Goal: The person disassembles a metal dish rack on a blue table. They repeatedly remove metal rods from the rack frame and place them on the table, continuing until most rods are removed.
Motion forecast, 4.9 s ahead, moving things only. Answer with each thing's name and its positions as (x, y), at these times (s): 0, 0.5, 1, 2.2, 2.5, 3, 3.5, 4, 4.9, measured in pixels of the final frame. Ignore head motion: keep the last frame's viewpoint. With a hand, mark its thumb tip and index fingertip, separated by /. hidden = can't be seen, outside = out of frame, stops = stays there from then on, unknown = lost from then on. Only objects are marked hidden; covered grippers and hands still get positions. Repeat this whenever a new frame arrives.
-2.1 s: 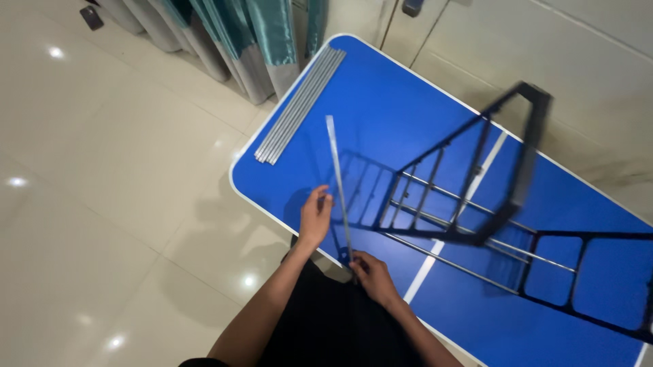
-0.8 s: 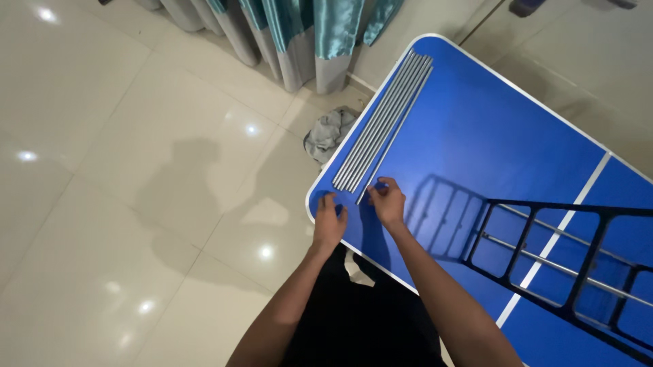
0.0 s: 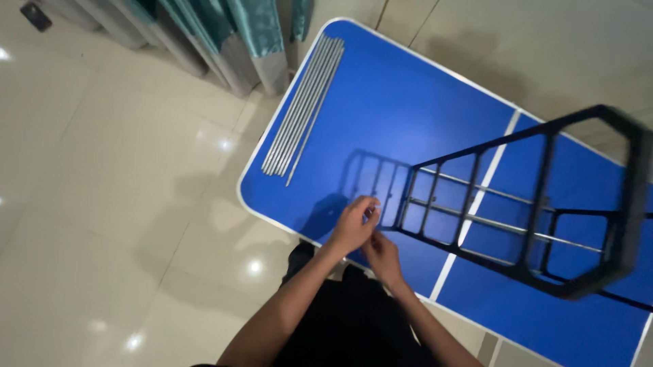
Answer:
silver metal rod: (505, 226) (505, 226) (505, 226) (491, 234) (490, 240) (615, 303) (491, 268) (381, 237) (333, 139)
left hand: (378, 210)/(377, 202) (400, 233)/(401, 206) (425, 265)/(419, 263) (583, 264)/(587, 264) (589, 252)/(583, 257) outside (532, 339)/(580, 346) (398, 232)/(379, 206) (285, 196)/(288, 179)
right hand: (365, 239)/(363, 238) (433, 239)/(434, 232) (466, 245)/(467, 239) (610, 272)/(601, 265) (628, 275)/(615, 268) (513, 312)/(514, 304) (454, 299)/(455, 288) (409, 298)/(410, 291) (311, 204)/(322, 194)

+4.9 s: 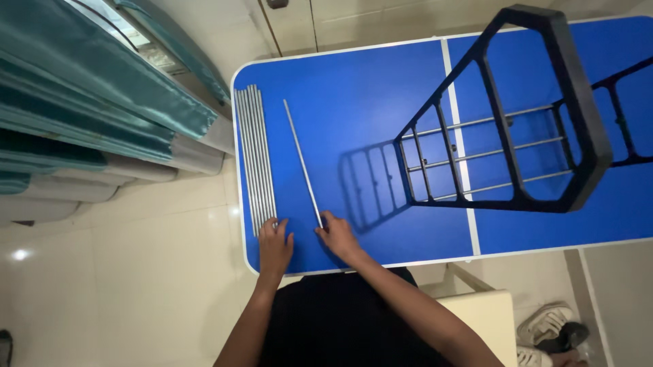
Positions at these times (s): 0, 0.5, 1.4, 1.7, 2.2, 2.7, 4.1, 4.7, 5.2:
silver metal rod: (303, 163) (277, 162) (272, 157) stops
left hand: (292, 235)/(285, 219) (284, 239)/(270, 217) (283, 230)/(266, 214) (316, 226)/(303, 208) (400, 221)/(394, 201) (422, 212)/(414, 194) (407, 214)/(409, 204) (457, 226)/(447, 233) (524, 202)/(523, 188)
right hand: (316, 229)/(321, 215) (284, 222)/(288, 201) (297, 229)/(299, 205) (323, 232)/(326, 210) (421, 228)/(422, 219) (446, 215)/(447, 200) (422, 219)/(423, 213) (519, 218)/(521, 212) (581, 188)/(587, 184)

